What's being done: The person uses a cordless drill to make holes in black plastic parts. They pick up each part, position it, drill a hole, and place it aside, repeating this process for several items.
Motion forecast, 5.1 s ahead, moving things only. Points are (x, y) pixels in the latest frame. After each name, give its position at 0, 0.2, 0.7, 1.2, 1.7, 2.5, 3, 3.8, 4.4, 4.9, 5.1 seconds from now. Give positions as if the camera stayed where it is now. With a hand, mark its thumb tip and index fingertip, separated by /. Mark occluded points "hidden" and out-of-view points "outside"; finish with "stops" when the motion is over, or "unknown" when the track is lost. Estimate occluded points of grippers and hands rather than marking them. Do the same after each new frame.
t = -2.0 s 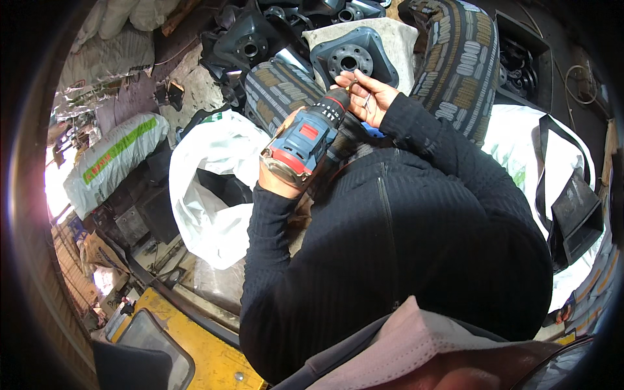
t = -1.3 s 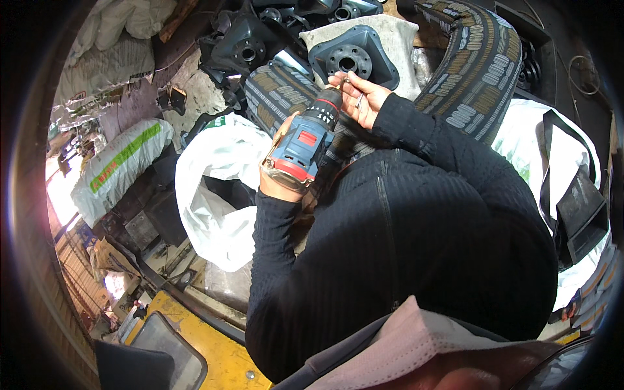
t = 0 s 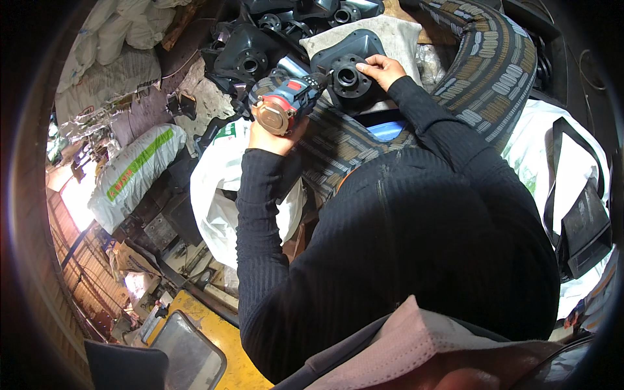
blue and red cordless drill: (288, 101) (274, 98) (274, 91) (278, 86) (282, 82) (287, 89) (315, 126) (293, 137) (303, 114) (303, 118) (310, 123)
black plastic horn with round flange: (349, 70) (345, 71) (347, 70) (353, 69) (352, 65) (352, 68) (352, 68) (352, 68) (351, 66) (352, 55) (353, 53)
left hand: (304, 123)/(287, 104) (285, 120)/(281, 95) (292, 111)/(283, 93) (294, 109)/(284, 79) (290, 107)/(275, 78) (309, 111)/(290, 84) (334, 149)/(327, 127) (309, 156)/(305, 134) (312, 139)/(299, 114) (311, 143)/(297, 109) (303, 121)/(307, 108)
right hand: (357, 66)/(362, 67) (350, 64)/(354, 65) (348, 64)/(355, 65) (348, 65)/(356, 67) (354, 67)/(363, 67) (385, 44)/(376, 44) (379, 69)/(367, 49) (385, 60)/(378, 64) (354, 62)/(373, 74) (352, 67)/(374, 77) (353, 69)/(374, 79)

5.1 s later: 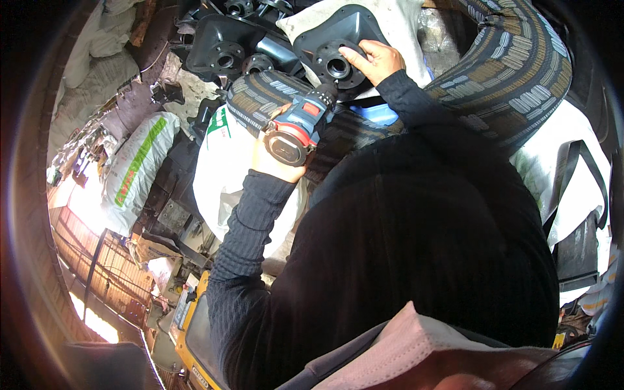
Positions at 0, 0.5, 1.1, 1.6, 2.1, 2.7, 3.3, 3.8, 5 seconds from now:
blue and red cordless drill: (300, 125) (299, 135) (310, 142) (303, 148) (312, 144) (316, 150) (302, 134) (310, 110) (335, 133)
black plastic horn with round flange: (339, 55) (343, 71) (343, 71) (343, 71) (343, 71) (343, 71) (342, 52) (338, 50) (384, 148)
left hand: (293, 127)/(296, 106) (324, 152)/(303, 124) (336, 161)/(316, 134) (329, 159)/(314, 137) (335, 155)/(321, 131) (329, 158)/(328, 136) (321, 151)/(309, 128) (314, 137)/(303, 104) (326, 147)/(318, 128)
right hand: (343, 53)/(369, 60) (391, 38)/(378, 24) (373, 56)/(349, 46) (372, 50)/(357, 44) (370, 51)/(362, 50) (363, 56)/(357, 57) (361, 32)/(360, 27) (348, 45)/(355, 48) (511, 132)/(522, 111)

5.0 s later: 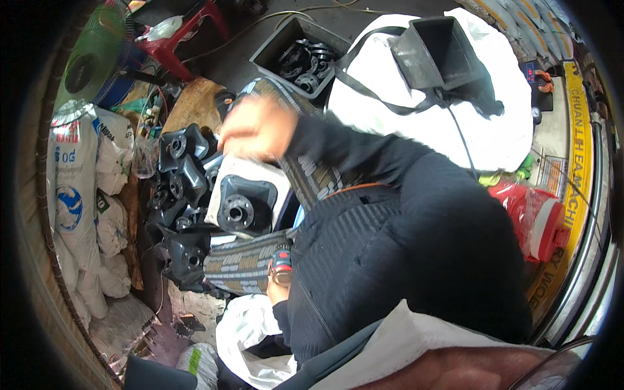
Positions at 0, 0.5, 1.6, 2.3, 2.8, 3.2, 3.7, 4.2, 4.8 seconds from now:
small black plastic bin: (439, 54) (409, 39) (273, 125) (270, 127) (257, 118) (255, 123) (389, 29) (418, 57) (418, 57)
handful of small silver screws: hidden hidden hidden hidden (267, 119) hidden hidden hidden (263, 184)
left hand: (288, 277)/(272, 270) (263, 297)/(247, 280) (257, 146)/(242, 127) (256, 133)/(248, 132) (246, 129)/(239, 125) (242, 129)/(233, 128) (341, 11)/outside (210, 165)/(208, 154) (259, 237)/(251, 222)
right hand: (230, 152)/(226, 143) (383, 60)/(374, 44) (252, 148)/(246, 135) (262, 114)/(259, 121) (249, 109)/(243, 112) (265, 99)/(258, 97) (257, 106)/(263, 110) (233, 126)/(223, 125) (243, 183)/(234, 191)

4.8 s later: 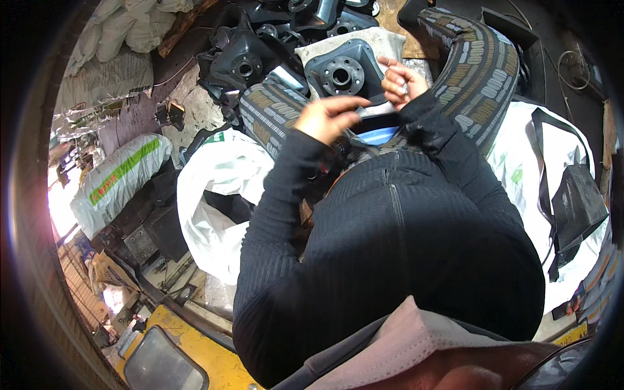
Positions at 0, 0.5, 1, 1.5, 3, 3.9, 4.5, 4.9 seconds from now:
blue and red cordless drill: (330, 149) (330, 149) (322, 155) (285, 96) (313, 85) (337, 170) stops
black plastic horn with round flange: (344, 74) (353, 73) (344, 75) (343, 73) (354, 58) (259, 32) hidden hidden
left hand: (356, 118)/(365, 100) (348, 64)/(342, 58) (297, 195)/(298, 164) (301, 123)/(297, 101) (310, 101)/(313, 68) (254, 214)/(254, 214) (264, 205)/(252, 194) (259, 208)/(241, 201)
right hand: (392, 67)/(376, 61) (386, 60)/(373, 55) (358, 57)/(360, 55) (347, 67)/(345, 61) (351, 67)/(350, 70) (260, 21)/(279, 18) (264, 0)/(263, 9) (521, 56)/(521, 63)

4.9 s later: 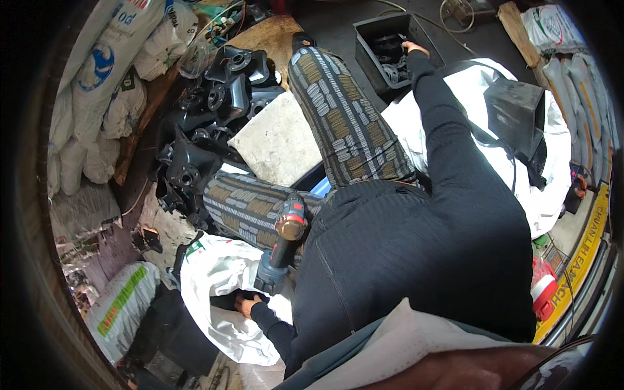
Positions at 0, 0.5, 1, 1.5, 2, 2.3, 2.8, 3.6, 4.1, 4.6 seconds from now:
blue and red cordless drill: (289, 226) (289, 226) (289, 226) (289, 226) (289, 226) (286, 220) (231, 215) (229, 215) (229, 219) (252, 219)
black plastic square horn: hidden hidden (160, 351) (275, 146) (260, 146) stops
round black flange with holes: hidden hidden hidden hidden (255, 138) (267, 142) (253, 146) stops
left hand: (252, 304)/(233, 303) (254, 316)/(249, 317) outside (242, 134)/(244, 140) (256, 185)/(250, 178) (285, 245)/(267, 220) (255, 226)/(245, 215) (255, 225)/(246, 220) (253, 228)/(244, 221) (256, 222)/(250, 212)
right hand: (390, 44)/(395, 50) (378, 78)/(385, 73) (382, 74)/(388, 67) (384, 52)/(395, 48) (261, 122)/(265, 123) (273, 129)/(279, 130) (276, 110)/(259, 118) (263, 127)/(247, 137) (261, 142)/(258, 149) (263, 152)/(264, 159)

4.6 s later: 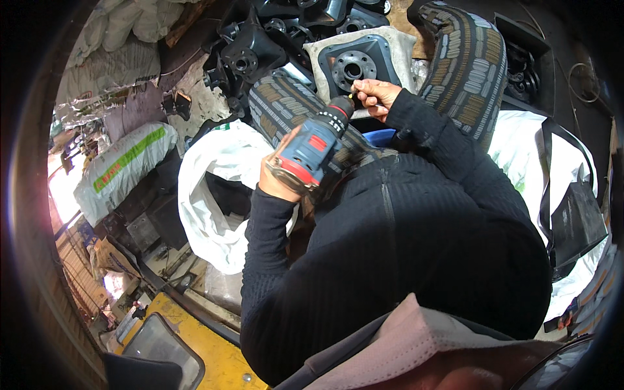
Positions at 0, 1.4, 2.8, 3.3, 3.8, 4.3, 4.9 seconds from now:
blue and red cordless drill: (312, 148) (285, 67) (301, 67) (313, 117) (299, 123) (314, 153) (296, 107)
handful of small silver screws: hidden hidden hidden (381, 84) (382, 99) hidden hidden
left hand: (315, 155)/(315, 143) (299, 93)/(294, 82) (312, 92)/(295, 63) (331, 146)/(313, 115) (315, 153)/(304, 128) (313, 169)/(316, 150) (305, 136)/(287, 104)
right hand: (358, 82)/(354, 89) (351, 56)/(358, 64) (373, 49)/(374, 56) (380, 59)/(354, 62) (366, 79)/(355, 77) (365, 105)/(356, 105) (366, 67)/(371, 75)

